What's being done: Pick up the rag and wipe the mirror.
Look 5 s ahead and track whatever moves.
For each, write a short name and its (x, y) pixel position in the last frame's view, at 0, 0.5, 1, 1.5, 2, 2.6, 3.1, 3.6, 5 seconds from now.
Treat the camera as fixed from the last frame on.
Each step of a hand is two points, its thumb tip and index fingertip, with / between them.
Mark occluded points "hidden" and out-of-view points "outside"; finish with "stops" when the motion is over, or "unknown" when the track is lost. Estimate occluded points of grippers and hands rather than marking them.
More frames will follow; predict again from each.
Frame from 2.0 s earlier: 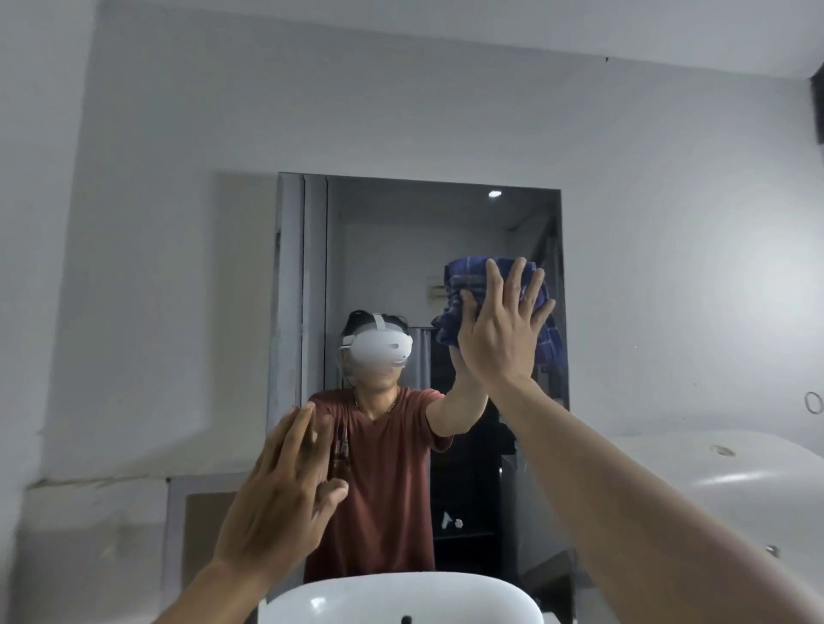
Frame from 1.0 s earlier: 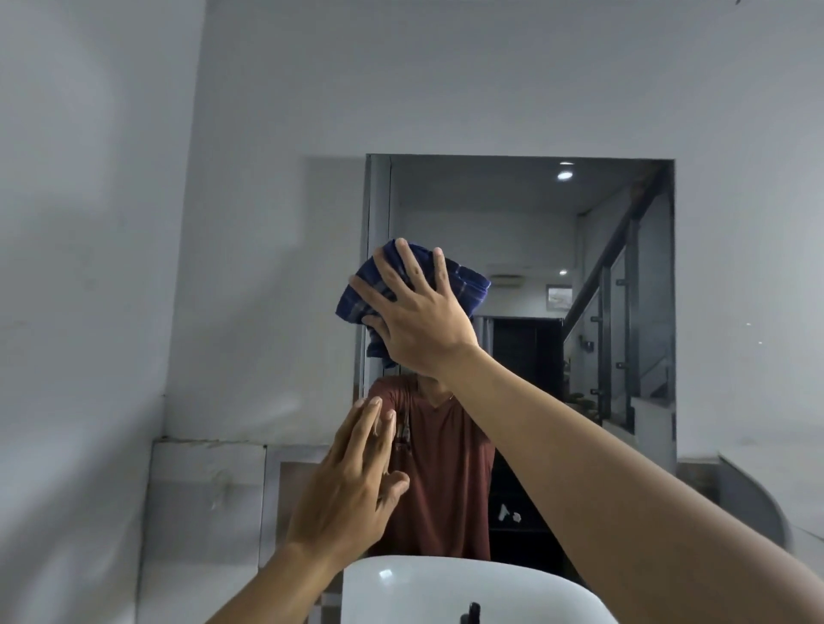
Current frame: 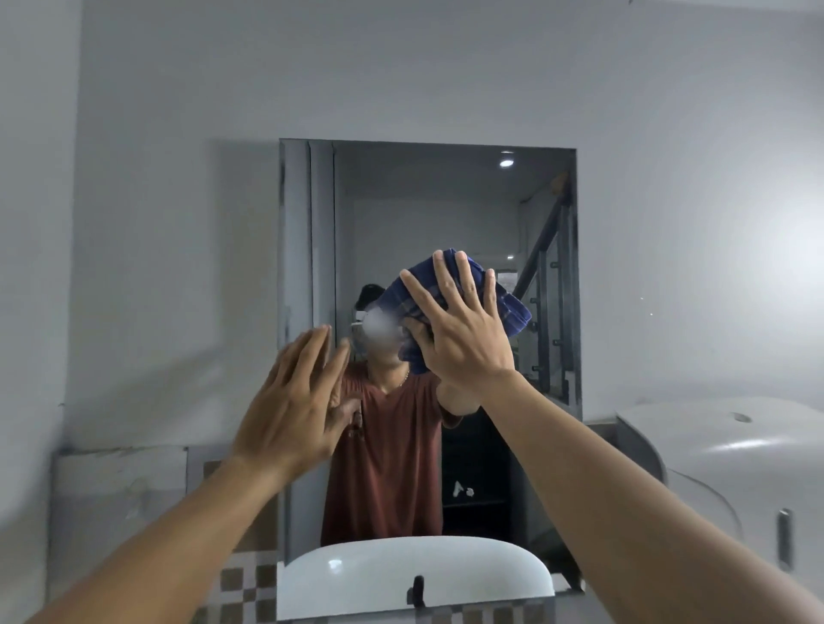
blue plaid rag: (451, 309) (529, 300) (542, 359) (474, 374) (347, 398) (376, 440) (476, 390) (536, 399) (332, 490)
left hand: (354, 395)/(337, 339) (359, 349)/(349, 281) (358, 332)/(352, 264) (352, 307)/(348, 252) (344, 301)/(348, 250) (342, 337)/(334, 292) (351, 370)/(341, 314) stops
right hand: (411, 317)/(413, 271) (497, 291)/(516, 256) (511, 346)/(538, 311) (431, 373)/(454, 332) (309, 411)/(314, 361) (343, 467)/(332, 420) (442, 397)/(448, 350) (507, 395)/(521, 355) (300, 522)/(282, 477)

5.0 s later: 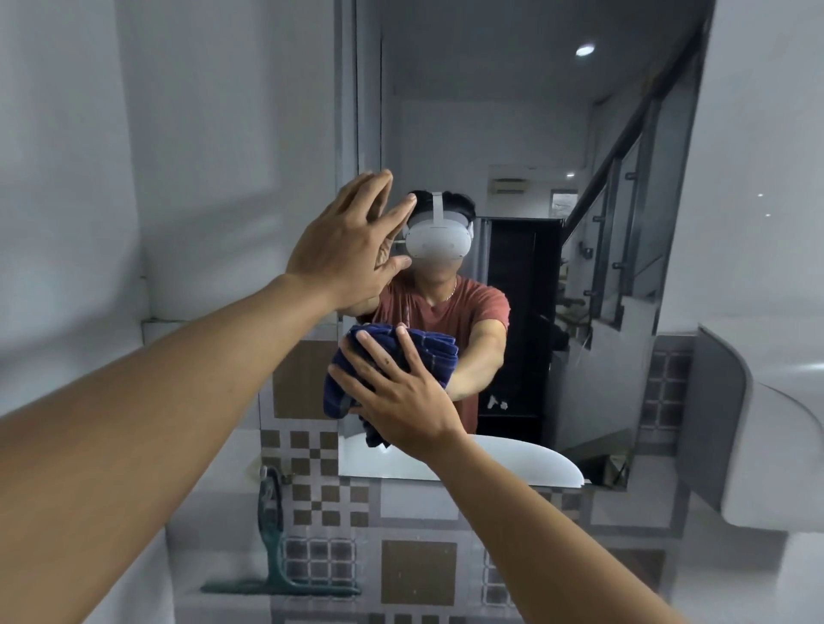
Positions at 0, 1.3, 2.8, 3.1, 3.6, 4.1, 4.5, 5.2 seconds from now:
blue plaid rag: (389, 374) (592, 400) (439, 432) (401, 427) (380, 458) (347, 513) (285, 496) (171, 373)
left hand: (406, 260)/(405, 193) (412, 331)/(408, 272) (397, 318)/(398, 266) (397, 321)/(398, 267) (390, 322)/(397, 270) (296, 387)/(319, 361) (268, 448)/(263, 460) (163, 315)/(162, 309)
right hand: (359, 399)/(342, 358) (556, 394)/(582, 352) (394, 445)/(401, 402) (363, 446)/(353, 405) (355, 487)/(335, 471) (332, 477)/(327, 454) (326, 452)/(298, 427) (236, 342)/(212, 309)

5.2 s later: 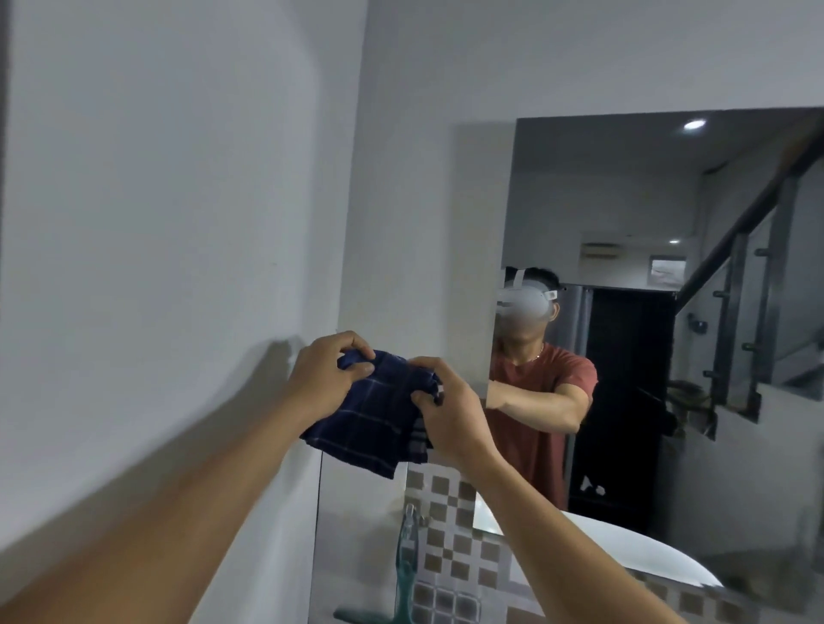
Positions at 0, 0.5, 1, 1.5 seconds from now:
left hand: (370, 365)/(374, 361) (353, 370)/(363, 372) (338, 386)/(356, 392) (361, 397)/(382, 372)
right hand: (420, 392)/(407, 365) (405, 381)/(392, 367) (402, 388)/(387, 388) (392, 400)/(379, 385)

